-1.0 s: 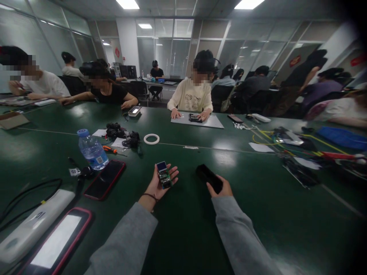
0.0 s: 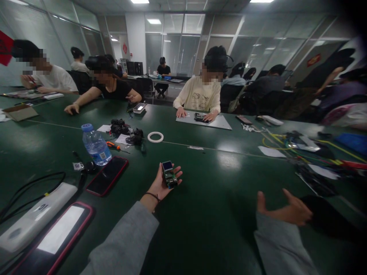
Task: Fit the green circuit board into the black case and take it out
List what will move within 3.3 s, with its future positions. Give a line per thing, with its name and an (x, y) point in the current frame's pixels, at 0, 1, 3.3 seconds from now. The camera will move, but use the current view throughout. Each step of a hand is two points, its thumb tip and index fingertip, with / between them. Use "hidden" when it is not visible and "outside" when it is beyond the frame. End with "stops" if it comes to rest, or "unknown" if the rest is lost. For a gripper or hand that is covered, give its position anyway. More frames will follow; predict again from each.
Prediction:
green circuit board with small screen: (169, 174) (173, 175) (180, 177)
left hand: (162, 164)/(173, 164) (167, 164)/(178, 169) (176, 171)/(177, 170)

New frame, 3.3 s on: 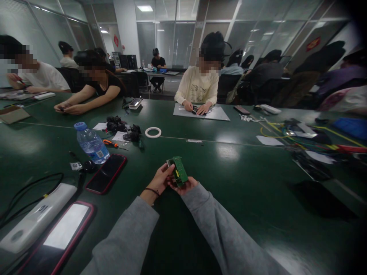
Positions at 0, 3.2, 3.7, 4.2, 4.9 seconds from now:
green circuit board with small screen: (178, 171) hidden hidden (284, 186) (181, 173)
black case: (323, 200) (323, 200) (293, 193) (281, 189) (183, 178)

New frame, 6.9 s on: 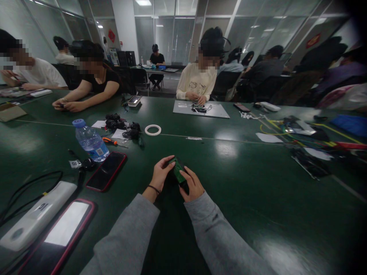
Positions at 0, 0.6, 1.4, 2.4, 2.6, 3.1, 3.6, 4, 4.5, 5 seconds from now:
left hand: (175, 164)/(173, 156) (174, 164)/(172, 156) (177, 165)/(175, 158) (178, 164)/(179, 162) (178, 165)/(179, 161) (181, 168)/(181, 162) (182, 169)/(182, 163) (184, 175)/(182, 163) (184, 172)/(179, 160) (183, 172)/(178, 160)
right hand: (184, 185)/(180, 171) (179, 183)/(188, 166) (184, 181)/(191, 169) (179, 178)/(177, 166) (175, 180)/(177, 167) (185, 171)/(190, 164) (186, 171)/(188, 167) (187, 171)/(192, 169) stops

